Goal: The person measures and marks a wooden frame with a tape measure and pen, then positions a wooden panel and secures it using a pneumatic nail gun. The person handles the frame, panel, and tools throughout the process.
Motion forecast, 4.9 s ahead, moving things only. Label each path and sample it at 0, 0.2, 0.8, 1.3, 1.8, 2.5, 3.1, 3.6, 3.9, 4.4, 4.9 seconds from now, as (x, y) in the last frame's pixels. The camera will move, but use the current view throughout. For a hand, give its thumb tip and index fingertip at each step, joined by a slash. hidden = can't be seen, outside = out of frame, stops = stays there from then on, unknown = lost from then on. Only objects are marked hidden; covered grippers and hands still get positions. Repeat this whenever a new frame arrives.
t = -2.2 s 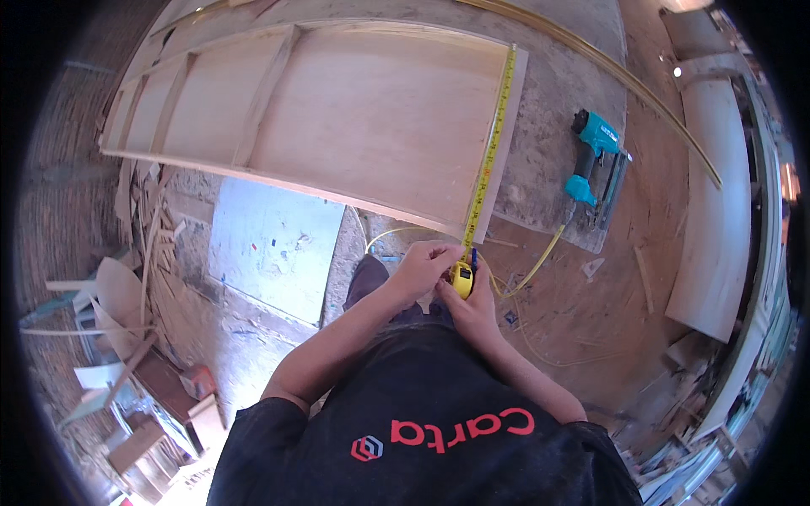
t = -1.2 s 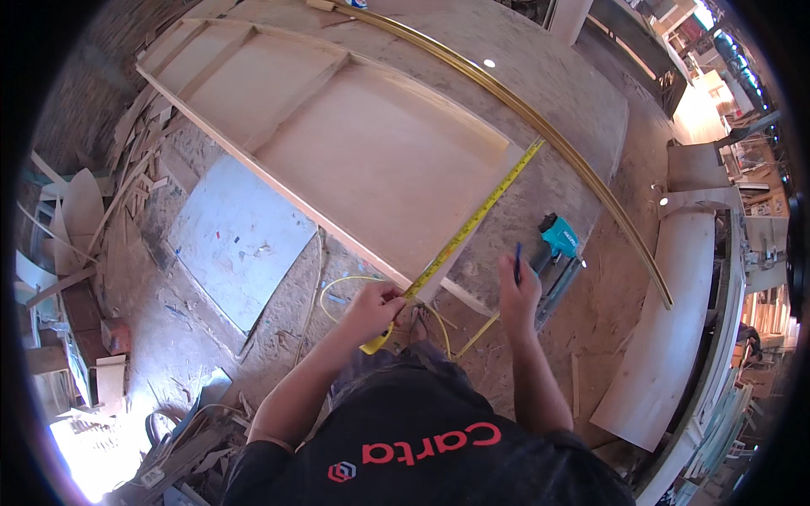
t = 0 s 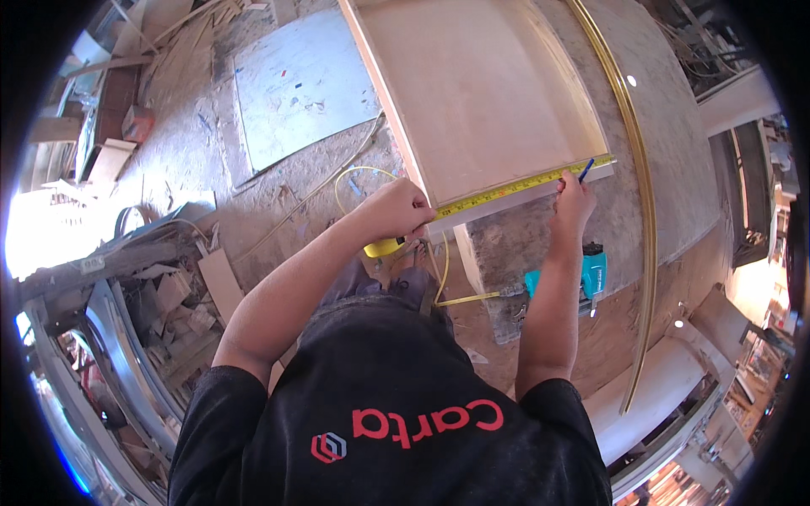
yellow tape measure: (383, 247) (376, 249) (378, 247) (377, 245) (377, 245) (376, 260) (258, 218) (222, 197) (239, 177) (274, 176) (277, 207)
blue pen: (585, 171) (580, 169) (539, 174) (493, 175) (495, 177) (590, 179) (468, 172) (282, 181) (305, 216) (373, 272) (444, 276)
left hand: (427, 215)/(421, 221) (424, 215)/(424, 217) (425, 217)/(427, 217) (426, 217)/(427, 218) (424, 218)/(426, 219) (423, 223)/(422, 230) (289, 180)/(293, 188) (240, 161)/(245, 168) (251, 135)/(258, 138) (275, 126)/(285, 129) (277, 158)/(284, 160)
right hand: (565, 173)/(561, 181) (562, 172)/(559, 180) (524, 153)/(511, 175) (464, 198)/(466, 195) (464, 198)/(466, 195) (554, 147)/(549, 137) (444, 128)/(459, 117) (272, 159)/(277, 149) (293, 190)/(298, 187) (361, 250)/(361, 244) (439, 242)/(445, 219)

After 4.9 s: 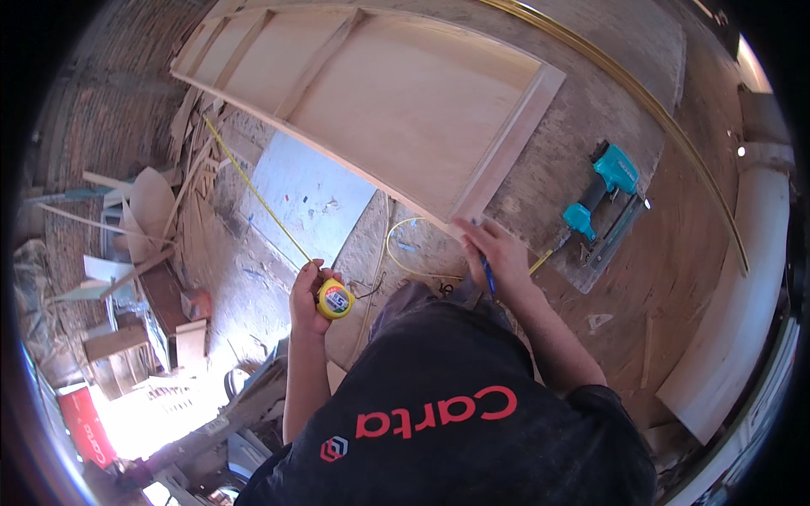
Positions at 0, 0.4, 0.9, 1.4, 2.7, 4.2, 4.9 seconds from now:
yellow tape measure: (334, 300) (339, 309) (347, 313) (352, 312) (354, 305) (421, 280) (426, 275)
blue pen: (487, 269) (489, 248) (490, 246) (490, 244) (510, 247) (490, 233) (491, 234)
left hand: (311, 264)/(317, 263) (314, 277)/(321, 275) (321, 280)/(330, 278) (326, 280)/(334, 277) (336, 270)/(344, 269) (444, 252)/(454, 242) (448, 246)/(456, 244)
right hand: (465, 246)/(456, 225) (479, 237)/(464, 213) (477, 236)/(461, 212) (478, 236)/(462, 213) (492, 228)/(483, 214) (479, 225)/(472, 209) (473, 224)/(470, 214)

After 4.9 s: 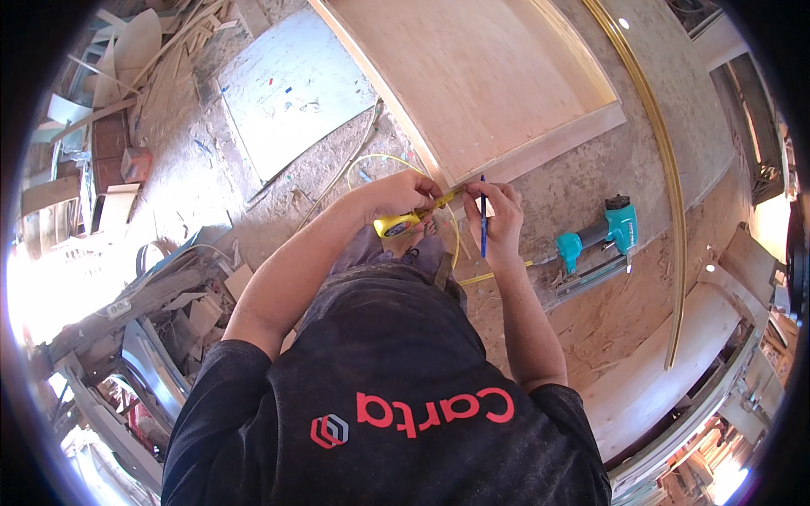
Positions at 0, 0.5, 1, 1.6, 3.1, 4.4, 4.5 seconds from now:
yellow tape measure: (396, 225) (393, 225) (393, 223) (366, 248) (332, 31) (286, 54) (286, 54)
blue pen: (483, 218) (506, 226) (496, 228) (459, 244) hidden outside outside
left hand: (431, 205)/(439, 207) (433, 204)/(438, 202) (430, 206)/(437, 206) (404, 226)/(409, 233) (316, 24)/(314, 33) (318, 21)/(330, 23) (317, 21)/(330, 23)
right hand: (471, 198)/(473, 188) (494, 198)/(496, 181) (482, 202)/(488, 184) (448, 223)/(445, 207) outside outside outside

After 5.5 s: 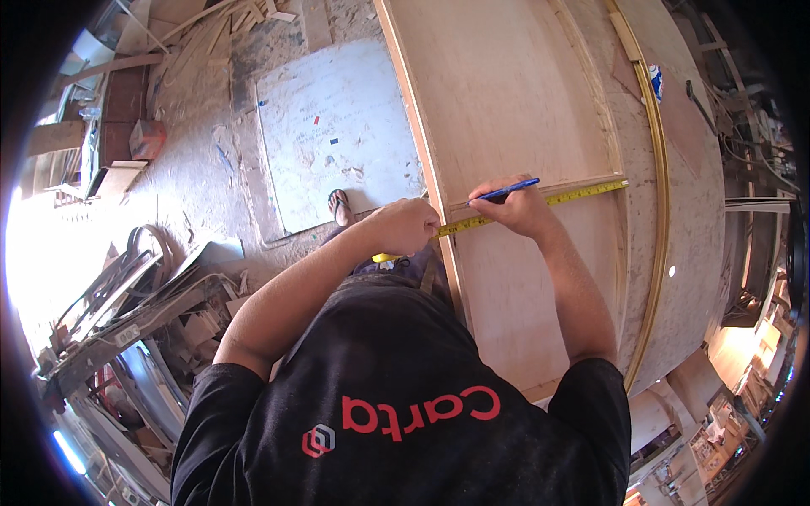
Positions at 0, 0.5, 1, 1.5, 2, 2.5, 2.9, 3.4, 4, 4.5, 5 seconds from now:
yellow tape measure: (386, 257) (380, 249) (273, 162) (271, 170) (342, 239) (336, 239) (337, 238) (339, 238) (337, 27) (310, 29) (349, 31)
blue pen: (505, 191) (540, 198) (593, 240) (404, 245) (375, 272) (374, 256) (377, 258) (376, 257) (372, 20) (463, 3) (527, 15)
left hand: (429, 229)/(426, 240) (428, 230)/(426, 238) (326, 156)/(319, 167) (311, 188)/(303, 190) (362, 222)/(357, 220) (291, 100)/(289, 100) (297, 77)/(297, 76) (301, 87)/(294, 87) (360, 7)/(379, 31) (320, 40)/(317, 49) (342, 32)/(333, 46)
right hand: (474, 206)/(478, 201) (504, 182)/(503, 173) (595, 195)/(608, 209) (411, 205)/(407, 205) (399, 245)/(388, 240) (394, 241)/(385, 241) (397, 238)/(386, 235) (397, 237)/(388, 237) outside/(375, 3) outside outside/(519, 7)

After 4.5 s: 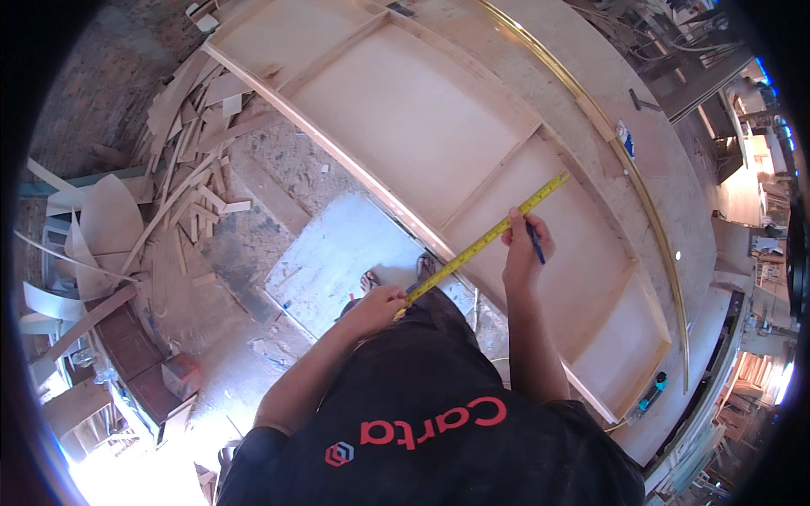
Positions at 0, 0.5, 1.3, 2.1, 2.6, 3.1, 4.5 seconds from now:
yellow tape measure: (402, 309) (422, 280) (436, 243) (442, 237) (441, 237) (443, 239) (294, 206)
blue pen: (534, 242) (538, 170) (542, 162) (487, 182) (464, 193) (465, 194) (366, 175)
left hand: (404, 302)/(402, 308) (413, 282)/(408, 293) (428, 249)/(424, 256) (431, 245)/(426, 253) (429, 246)/(422, 252) (433, 245)/(425, 254) (290, 209)/(292, 218)
right hand: (515, 211)/(515, 218) (520, 152)/(526, 160) (516, 147)/(524, 157) (463, 196)/(463, 197) (454, 220)/(451, 216) (452, 219)/(450, 215) (350, 153)/(357, 156)

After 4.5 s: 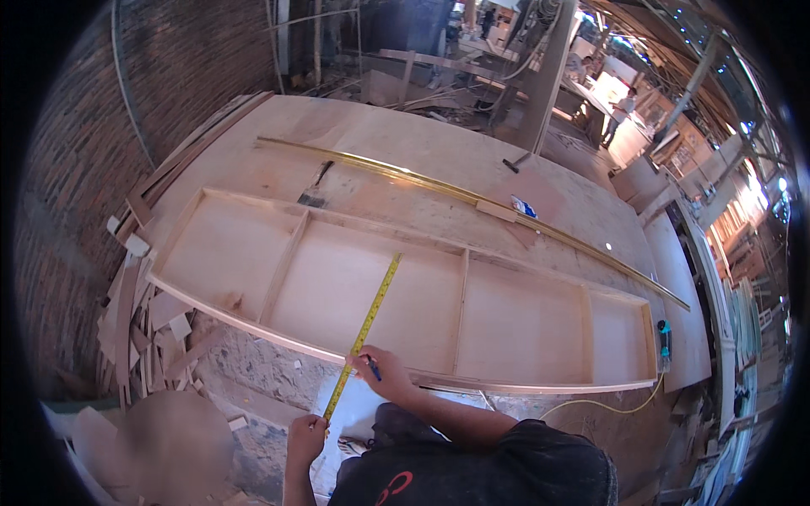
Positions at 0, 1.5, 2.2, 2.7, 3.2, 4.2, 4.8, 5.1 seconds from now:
yellow tape measure: (327, 417) (266, 369) (267, 368) (267, 368) (268, 370) (282, 367) (271, 384) (235, 396)
blue pen: (373, 368) (316, 266) (269, 290) (271, 291) (272, 292) (260, 278) (276, 290) (256, 251)
left hand: (321, 421)/(324, 427) (260, 373)/(262, 385) (262, 372)/(262, 384) (263, 372)/(264, 384) (265, 373)/(264, 386) (275, 373)/(275, 385) (262, 386)/(262, 397) (227, 397)/(231, 405)
right hand: (353, 358)/(356, 357) (295, 267)/(300, 271) (271, 312)/(271, 311) (272, 313)/(273, 312) (272, 314)/(273, 313) (254, 297)/(254, 291) (274, 299)/(274, 287) (251, 250)/(245, 253)

